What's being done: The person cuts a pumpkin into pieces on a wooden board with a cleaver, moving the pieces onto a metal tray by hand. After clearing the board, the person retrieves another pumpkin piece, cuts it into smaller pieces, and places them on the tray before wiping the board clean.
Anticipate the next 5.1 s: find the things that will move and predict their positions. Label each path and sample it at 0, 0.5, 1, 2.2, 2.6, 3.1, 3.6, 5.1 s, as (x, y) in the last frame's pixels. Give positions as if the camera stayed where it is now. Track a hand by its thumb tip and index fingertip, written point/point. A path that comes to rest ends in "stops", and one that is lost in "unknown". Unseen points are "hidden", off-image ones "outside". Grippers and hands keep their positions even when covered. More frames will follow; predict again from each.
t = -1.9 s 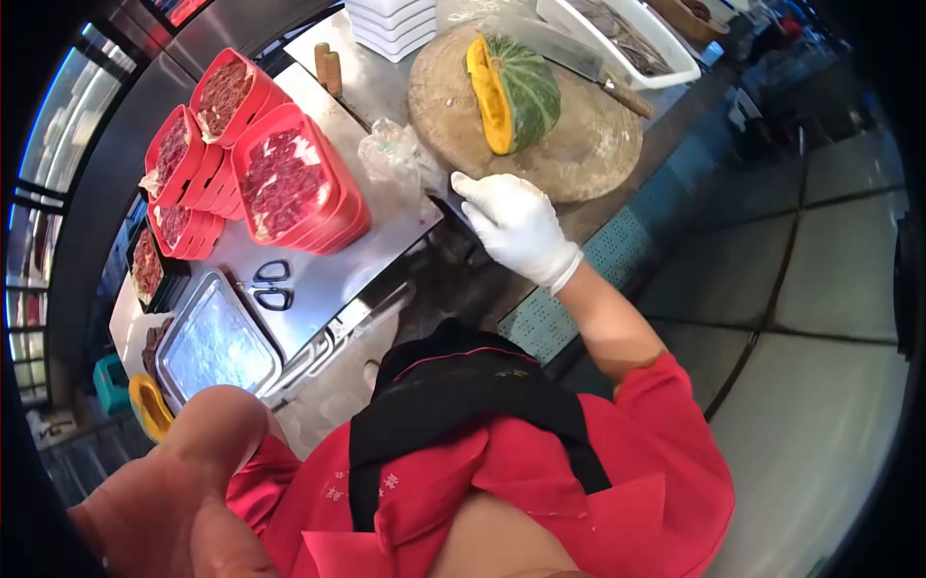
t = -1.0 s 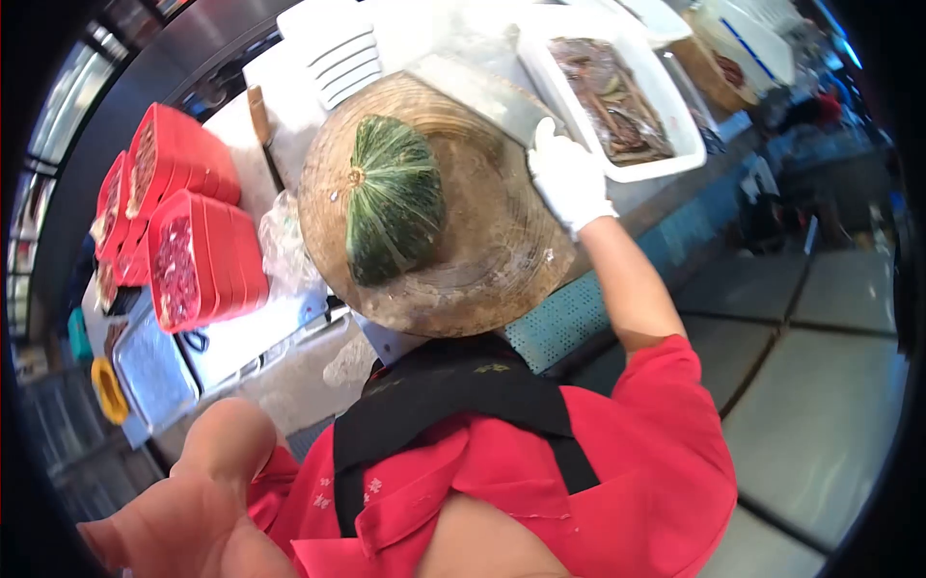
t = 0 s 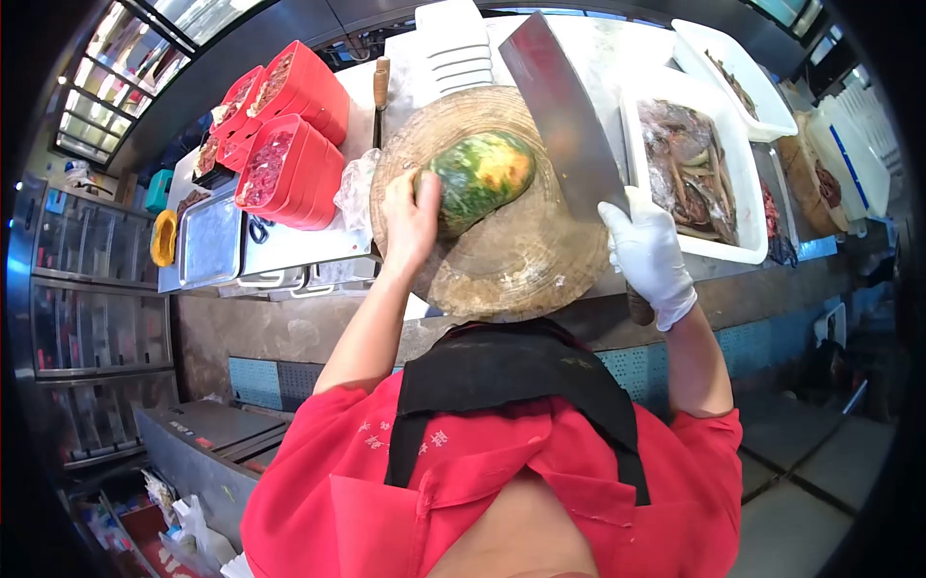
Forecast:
steel cleaver with wooden handle: (573, 133) outside (477, 164) (489, 161) (501, 138) (487, 165) (443, 113) (420, 110)
green-skinned pumpkin half: (477, 178) (478, 171) (462, 186) (453, 230) (449, 233) (448, 197) (451, 197) (445, 228)
left hand: (432, 178)/(422, 172) (476, 221)/(423, 169) (471, 205)/(428, 152) (478, 296)/(460, 291) (416, 165)/(435, 184) (413, 196)/(422, 191) (430, 202)/(409, 201) (434, 248)/(411, 227)
right hand: (604, 211)/(609, 207) (606, 50)/(594, 34) (523, 213)/(540, 212) (557, 236)/(567, 228) (569, 221)/(579, 217) (549, 236)/(562, 231) (509, 193)/(517, 191) (463, 176)/(470, 177)

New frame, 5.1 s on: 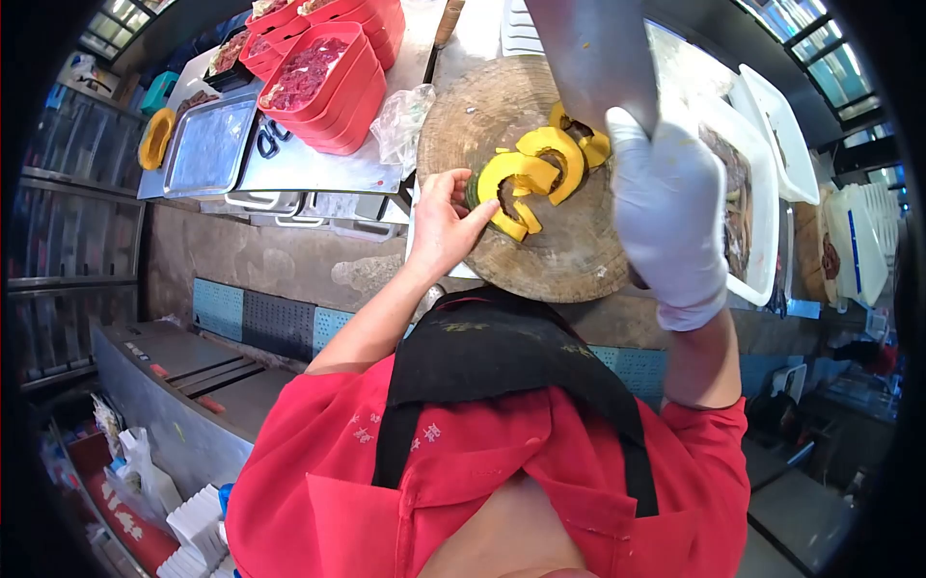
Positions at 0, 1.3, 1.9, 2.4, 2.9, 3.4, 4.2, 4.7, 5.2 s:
steel cleaver with wooden handle: (600, 65) (478, 133) (519, 144) (484, 128) (552, 128) (606, 216) (602, 181) (587, 164) (473, 139)
green-skinned pumpkin half: (506, 188) (468, 171) (459, 187) (471, 185) (465, 193) (484, 157) (203, 154) (211, 141) (211, 141)
yellow pumpkin chunk: hidden hidden (507, 108) (507, 108) (507, 108) (507, 108) (507, 108) (511, 114) (461, 175)
left hand: (491, 206)/(469, 176) (459, 195)/(435, 184) (453, 185)/(444, 170) (454, 198)/(441, 185) (457, 201)/(449, 186) (476, 167)/(467, 123) (215, 142)/(198, 152) (506, 114)/(506, 85) (450, 176)/(445, 158)
right hand: (606, 148)/(611, 151) (546, 209)/(560, 209) (569, 197)/(581, 192) (545, 219)/(560, 218) (606, 209)/(622, 212) (659, 287)/(665, 283) (617, 267)/(612, 273) (587, 257)/(584, 265) (506, 223)/(521, 233)

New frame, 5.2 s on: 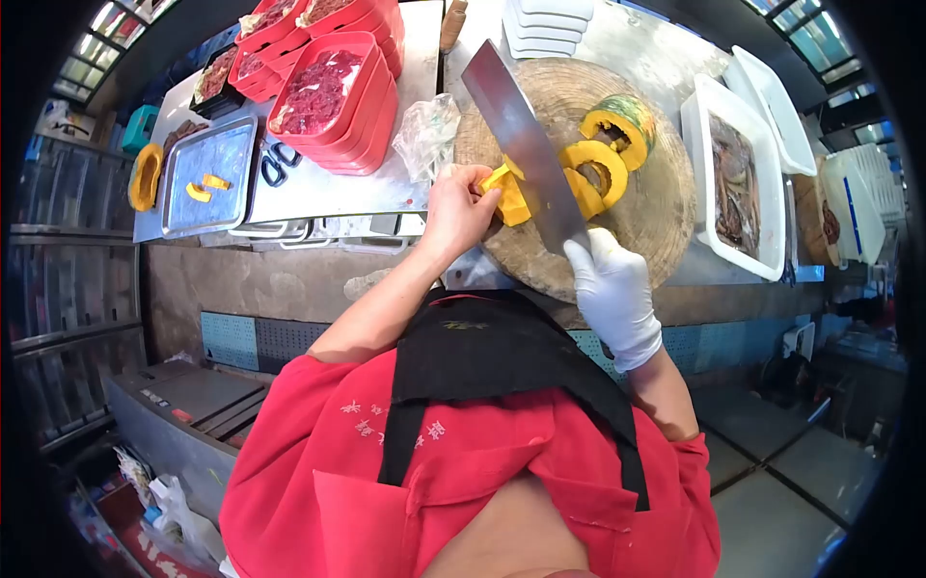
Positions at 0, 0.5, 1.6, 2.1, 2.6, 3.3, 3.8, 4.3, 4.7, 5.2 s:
steel cleaver with wooden handle: (531, 159) (503, 162) (659, 141) (694, 174) (693, 203) (542, 183) (505, 170) (661, 162) (649, 195) (697, 202)
yellow pumpkin chunk: (505, 191) (506, 198) (338, 201) (207, 194) (207, 194) (207, 194) (207, 194) (207, 194) (207, 194) hidden
yellow pumpkin chunk: (583, 195) (583, 195) (583, 195) (583, 195) (556, 181) (517, 206) (519, 224) (541, 230) (348, 195) hidden
left hand: (493, 192)/(485, 173) (494, 196)/(478, 190) (354, 192)/(346, 170) (231, 159)/(216, 161) (553, 195)/(562, 174) (514, 210)/(497, 184) (517, 226)/(487, 201) (542, 244)/(549, 214) (353, 187)/(340, 183) (222, 130)/(204, 132)
right hand: (573, 243)/(587, 251) (555, 220)/(568, 223) (673, 223)/(666, 215) (683, 254)/(676, 260) (678, 286)/(676, 293) (585, 257)/(597, 262) (561, 240)/(569, 236) (666, 253)/(663, 254) (665, 270)/(659, 276) (682, 284)/(677, 295)

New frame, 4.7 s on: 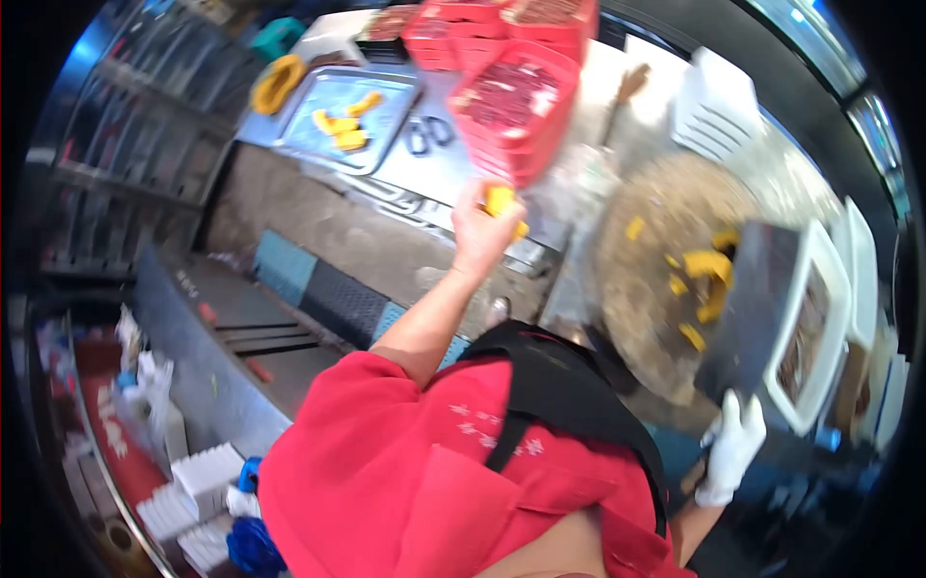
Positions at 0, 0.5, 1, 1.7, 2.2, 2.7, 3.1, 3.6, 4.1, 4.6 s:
steel cleaver with wooden handle: (748, 325) (779, 347) (772, 394) (767, 276) (687, 280) (723, 250) (638, 244) (769, 287) (697, 371) (697, 378)
curved pumpkin slice: (710, 275) (710, 275) (713, 284) (665, 296) (650, 292) (638, 274) (623, 287) (651, 272) (638, 250) (338, 121)
left hand: (512, 203)/(501, 192) (410, 84)/(389, 75) (697, 277)/(714, 260) (648, 312)/(633, 295) (643, 308)/(643, 273) (620, 255)/(621, 237) (627, 299)/(618, 282) (635, 292)/(653, 257) (628, 279)/(643, 236) (354, 109)/(330, 110)
right hand: (733, 393)/(726, 396) (740, 410)/(733, 417) (727, 450)/(717, 458) (746, 349)/(754, 353) (694, 341)/(699, 345) (726, 337)/(734, 350) (655, 311)/(665, 316) (751, 374)/(751, 371) (689, 451)/(691, 458) (695, 451)/(691, 459)

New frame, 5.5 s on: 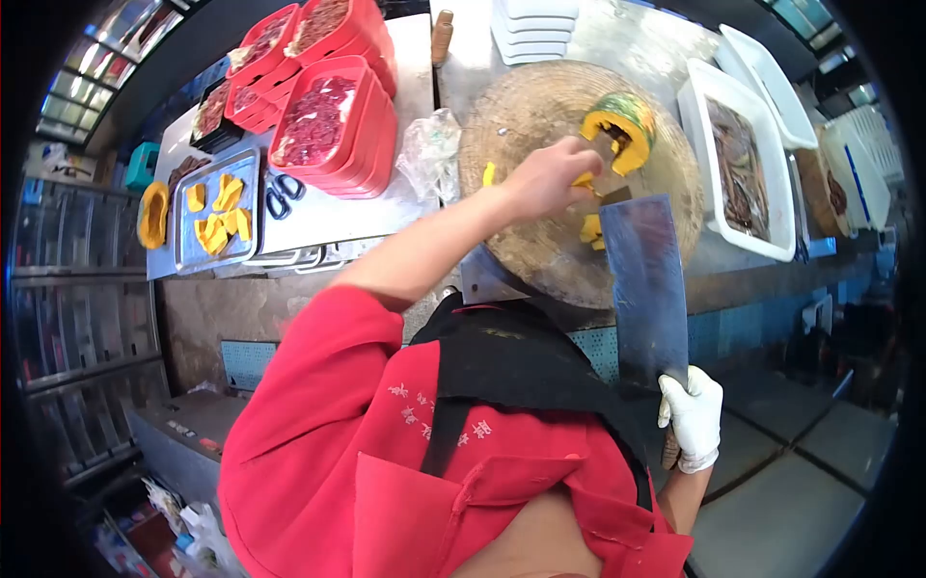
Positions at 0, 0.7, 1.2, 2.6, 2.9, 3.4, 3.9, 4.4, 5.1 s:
steel cleaver with wooden handle: (647, 296) (570, 245) (674, 276) (724, 140) (617, 209) (616, 220) (623, 218) (621, 191) (755, 80)
green and orange pumpkin end piece: (621, 129) (621, 129) (633, 142) (568, 189) (571, 188) (549, 177) (499, 151) (492, 166) (532, 171)
yellow pumpkin wedge: (584, 179) (194, 196) hidden hidden hidden hidden hidden hidden hidden
left hand: (580, 199)/(581, 179) (202, 185)/(177, 192) (613, 115)/(652, 101) (560, 204)/(562, 198) (560, 179)/(562, 176) (535, 133)/(535, 139) (489, 133)/(479, 132) (437, 141)/(470, 142) (498, 163)/(501, 175)
right hand: (663, 380)/(665, 393) (603, 320)/(607, 333) (673, 355)/(672, 369) (717, 247)/(726, 248) (654, 279)/(664, 282) (654, 295)/(665, 297) (654, 288)/(661, 292) (649, 253)/(657, 264) (730, 154)/(730, 134)

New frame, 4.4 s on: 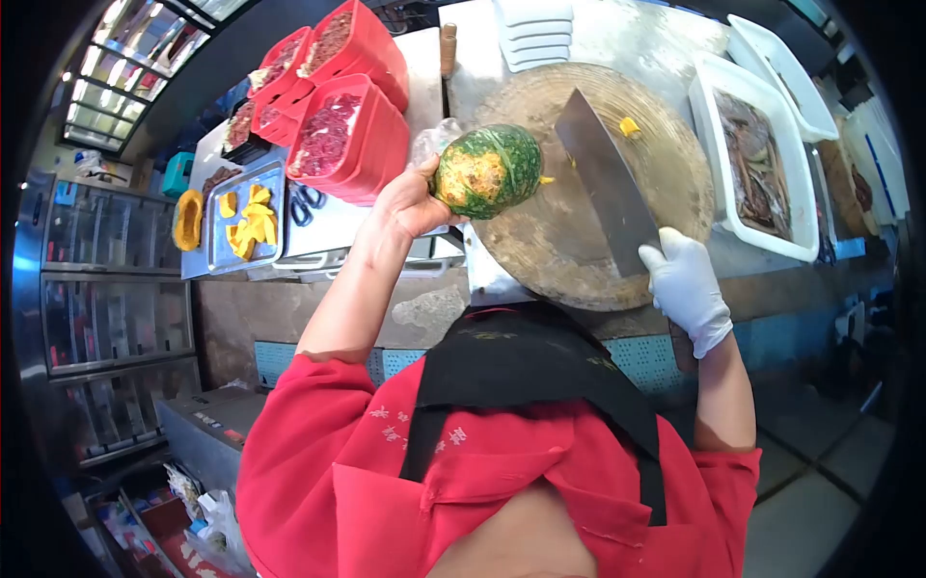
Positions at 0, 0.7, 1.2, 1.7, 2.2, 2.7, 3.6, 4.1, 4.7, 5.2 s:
steel cleaver with wooden handle: (611, 188) (701, 38) (567, 151) (536, 165) (565, 177) (608, 170) (510, 163) (546, 139) (512, 128) (549, 146)
green and orange pumpkin end piece: (489, 171) (523, 173) (523, 176) (519, 184) (522, 194) (511, 203) (515, 218) (511, 209) (515, 211) (536, 197)
left hand: (432, 150)/(464, 149) (485, 167)/(490, 178) (493, 169)/(483, 164) (507, 182)/(480, 166) (506, 193)/(522, 159) (498, 211)/(491, 193) (515, 236)/(488, 228) (487, 215)/(498, 187) (492, 222)/(476, 215) (511, 201)/(500, 183)
right hand: (642, 251)/(653, 262) (686, 126)/(686, 105) (608, 207)/(622, 210) (580, 231)/(592, 233) (603, 221)/(611, 223) (635, 223)/(643, 222) (549, 209)/(562, 208) (591, 207)/(605, 207) (562, 209)/(578, 213) (590, 193)/(604, 196)

